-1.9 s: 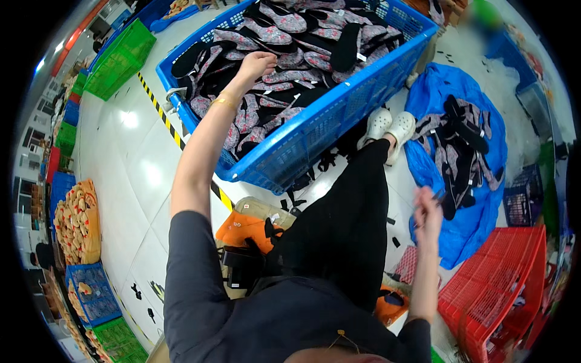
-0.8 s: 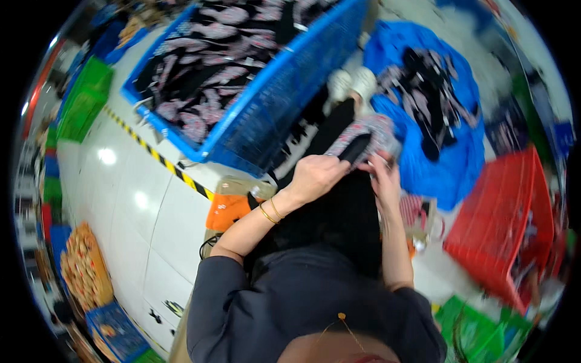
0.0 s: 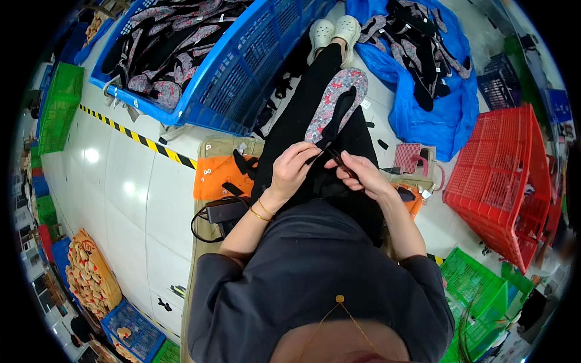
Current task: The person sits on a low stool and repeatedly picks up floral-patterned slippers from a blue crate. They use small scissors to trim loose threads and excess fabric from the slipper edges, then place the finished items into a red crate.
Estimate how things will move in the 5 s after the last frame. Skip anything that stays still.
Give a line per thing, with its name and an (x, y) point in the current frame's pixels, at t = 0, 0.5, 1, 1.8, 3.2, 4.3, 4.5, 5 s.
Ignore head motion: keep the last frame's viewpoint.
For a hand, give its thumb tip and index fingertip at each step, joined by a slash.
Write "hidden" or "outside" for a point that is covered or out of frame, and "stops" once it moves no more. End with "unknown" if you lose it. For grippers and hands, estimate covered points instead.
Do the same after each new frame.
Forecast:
small black thread scissors: (340, 161) (336, 153) (348, 150) (357, 142) (373, 126) (372, 130) (367, 133) (386, 118)
floral slipper with black sole: (336, 107) (335, 108) (336, 109) (340, 107) (338, 111) (330, 132) (332, 139) (336, 151)
left hand: (314, 158)/(316, 150) (311, 163)/(321, 157) (295, 169)/(308, 162) (333, 140)/(324, 134) (315, 107)/(309, 97) (322, 120)/(336, 121) (322, 125)/(339, 129) (343, 140)/(341, 141)
right hand: (345, 151)/(330, 167) (333, 136)/(331, 157) (351, 141)/(349, 160) (361, 138)/(353, 148) (366, 126)/(374, 128) (367, 137)/(371, 126) (360, 133)/(360, 124) (387, 122)/(381, 120)

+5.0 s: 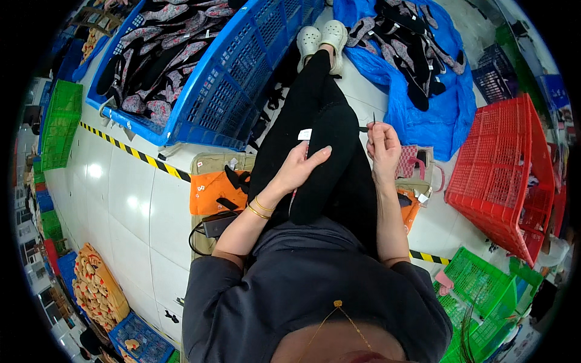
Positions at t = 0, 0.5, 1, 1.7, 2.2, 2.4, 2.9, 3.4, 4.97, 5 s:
small black thread scissors: (374, 123) (347, 130) (352, 170) (392, 111) (383, 135) (380, 135) (369, 121) (362, 146) (334, 179) (334, 178)
floral slipper with black sole: (324, 162) (328, 150) (299, 122) hidden hidden hidden hidden hidden hidden hidden
floral slipper with black sole: hidden hidden hidden (135, 94) (135, 94) (133, 105) (175, 19) (323, 126) (319, 131) (320, 130)
left hand: (330, 150)/(329, 151) (330, 155)/(319, 135) (278, 101)/(310, 94) (170, 48)/(170, 47) (196, 94)/(186, 94) (184, 87)/(177, 92) (238, 46)/(250, 30) (317, 186)/(319, 180) (300, 175)/(302, 169) (301, 175)/(303, 169)
right hand: (375, 128)/(369, 126) (347, 135)/(353, 129) (331, 173)/(335, 157) (380, 105)/(375, 100) (370, 131)/(366, 129) (367, 133)/(365, 130) (354, 122)/(346, 115) (344, 149)/(342, 142) (336, 173)/(332, 187) (336, 173)/(332, 187)

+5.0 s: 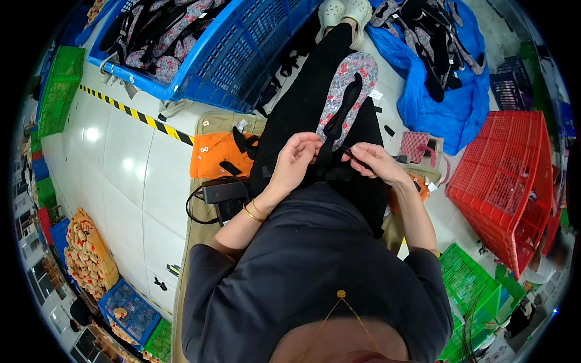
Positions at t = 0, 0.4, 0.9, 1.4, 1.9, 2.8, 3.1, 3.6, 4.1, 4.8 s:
small black thread scissors: (350, 152) (338, 146) (334, 144) (351, 155) (393, 121) (380, 120) (384, 115) (367, 109) (362, 142) (403, 114)
floral slipper with black sole: (347, 100) (347, 98) (347, 98) (348, 102) (356, 99) (348, 130) (348, 133) (356, 120) (331, 111) hidden
left hand: (317, 145)/(318, 139) (325, 152)/(326, 149) (323, 150)/(326, 148) (305, 140)/(297, 119) (327, 120)/(339, 111) (335, 111)/(350, 114) (339, 117)/(353, 121) (356, 123)/(345, 113) (331, 97)/(334, 93) (170, 41)/(167, 36)
right hand: (354, 148)/(346, 162) (345, 143)/(341, 159) (333, 137)/(338, 155) (355, 156)/(349, 164) (379, 119)/(374, 112) (369, 123)/(374, 109) (378, 118)/(378, 114) (363, 117)/(374, 109) (335, 150)/(346, 130) (393, 110)/(391, 107)

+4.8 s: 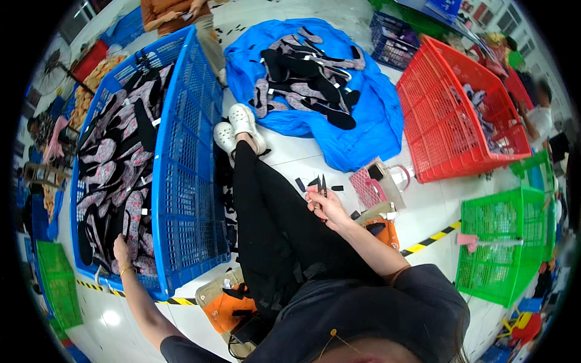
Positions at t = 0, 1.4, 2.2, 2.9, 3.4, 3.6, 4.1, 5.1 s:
small black thread scissors: (322, 189) (287, 215) (288, 238) (289, 259) (287, 260) (290, 262) (308, 244) (296, 221)
floral slipper with black sole: (133, 220) (272, 211) (275, 214) stops
left hand: (129, 239)/(124, 235) (274, 257)/(269, 250) (283, 263)/(286, 260) (287, 265)/(291, 262) (287, 264)/(291, 262) (285, 270)/(288, 269) (287, 261)/(276, 249) (283, 236)/(277, 223)
right hand: (312, 194)/(310, 191) (280, 228)/(285, 208) (287, 225)/(289, 210) (292, 254)/(302, 264) (285, 255)/(299, 261) (292, 262)/(305, 266) (307, 254)/(307, 242) (298, 228)/(293, 213)

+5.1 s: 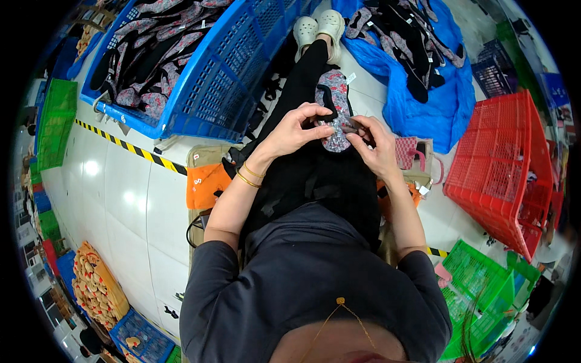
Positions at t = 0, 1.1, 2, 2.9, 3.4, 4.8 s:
small black thread scissors: (352, 128) hidden (358, 154) (369, 115) (398, 117) (427, 78)
floral slipper with black sole: (334, 111) (332, 113) (326, 140) (322, 147) (319, 147) hidden
left hand: (331, 134)/(331, 119) (327, 141)/(328, 125) (320, 133)/(333, 132) (318, 141)/(331, 139) (317, 147)/(324, 141) (161, 36)/(168, 32)
right hand: (349, 136)/(355, 118) (336, 162)/(339, 151) (333, 155)/(340, 140) (362, 121)/(361, 117) (381, 110)/(384, 109) (411, 72)/(407, 66)

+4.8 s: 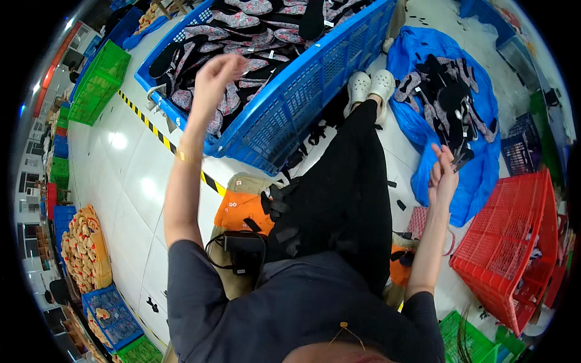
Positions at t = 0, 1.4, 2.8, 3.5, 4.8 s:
small black thread scissors: (458, 161) (448, 173) (429, 169) (430, 163) (356, 208)
floral slipper with black sole: hidden (404, 156) (432, 206) (390, 179) (369, 172)
left hand: (236, 61)/(242, 57) (391, 139)/(393, 130) (391, 233)/(397, 216) (366, 203)/(368, 196) (335, 212)/(347, 210)
right hand: (446, 154)/(443, 146) (418, 160)/(427, 135) (464, 169)/(457, 173) (421, 153)/(416, 152) (360, 202)/(359, 219)

